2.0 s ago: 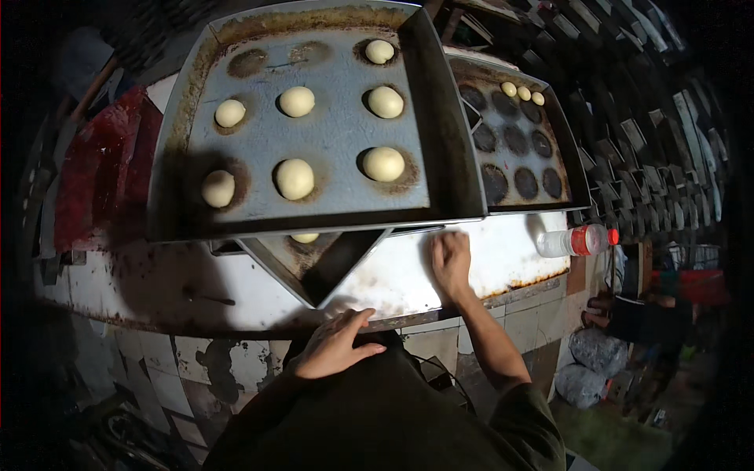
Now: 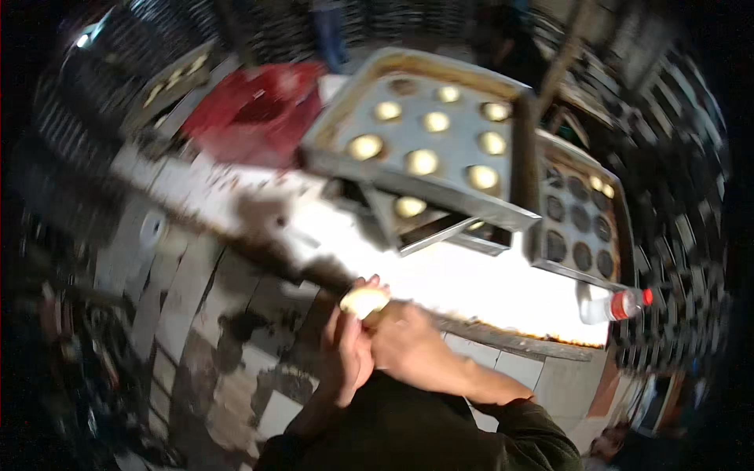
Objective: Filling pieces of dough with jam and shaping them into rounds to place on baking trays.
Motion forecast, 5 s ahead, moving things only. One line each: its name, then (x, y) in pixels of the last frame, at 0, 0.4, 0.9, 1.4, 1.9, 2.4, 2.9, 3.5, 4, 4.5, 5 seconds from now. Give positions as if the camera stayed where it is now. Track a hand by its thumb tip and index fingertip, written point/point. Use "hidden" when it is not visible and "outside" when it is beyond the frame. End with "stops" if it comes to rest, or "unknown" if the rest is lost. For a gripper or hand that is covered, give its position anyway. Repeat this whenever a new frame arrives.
pale yellow dough piece: (364, 303) (283, 340) (233, 221) (219, 193) (221, 188) (231, 208) (211, 203) (207, 193) (243, 269) (240, 301) (298, 325)
metal spoon: (286, 233) (295, 232) (271, 230) (271, 176) (274, 126) (258, 115) (242, 105) (285, 201) (287, 225) stops
left hand: (344, 317)/(359, 293) (284, 343)/(297, 326) (233, 243)/(240, 227) (226, 217)/(249, 209) (228, 214)/(244, 205) (228, 227)/(240, 213) (205, 213)/(219, 204) (189, 196)/(208, 180) (232, 270)/(245, 239) (222, 303)/(234, 282) (281, 317)/(300, 313)
right hand: (397, 342)/(395, 337) (290, 244)/(295, 238) (265, 224)/(269, 229) (264, 121)/(268, 122) (273, 117)/(279, 120) (273, 117)/(275, 116) (247, 95)/(249, 102) (294, 210)/(291, 205) (243, 241)/(247, 248) (238, 314)/(231, 301) (291, 348)/(297, 338)

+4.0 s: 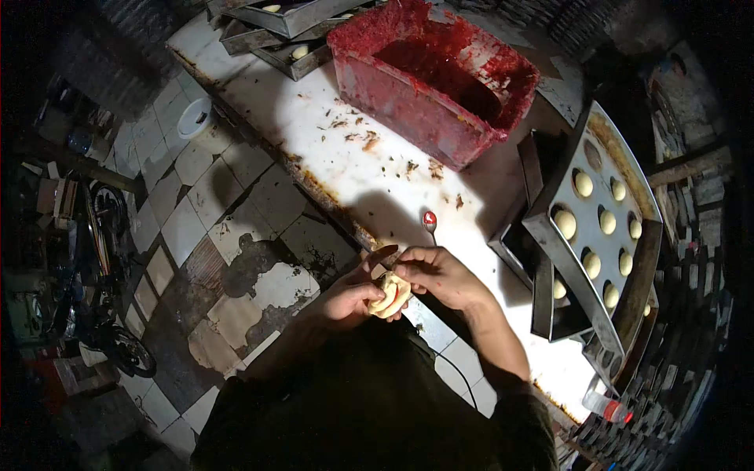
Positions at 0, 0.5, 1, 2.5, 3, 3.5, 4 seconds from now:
pale yellow dough piece: (389, 296) (370, 334) (438, 384) hidden hidden hidden (594, 153)
left hand: (377, 296)/(399, 255) (359, 341)/(380, 315) (439, 379)/(458, 378) (532, 377)/(548, 343) (508, 381)/(514, 353) (464, 358)/(473, 341) (480, 334)/(476, 322)
right hand: (404, 264)/(398, 268) (383, 361)/(386, 353) (439, 409)/(453, 405) (550, 361)/(552, 355) (544, 366)/(547, 362) (629, 171)/(625, 163) (679, 260)/(675, 272)

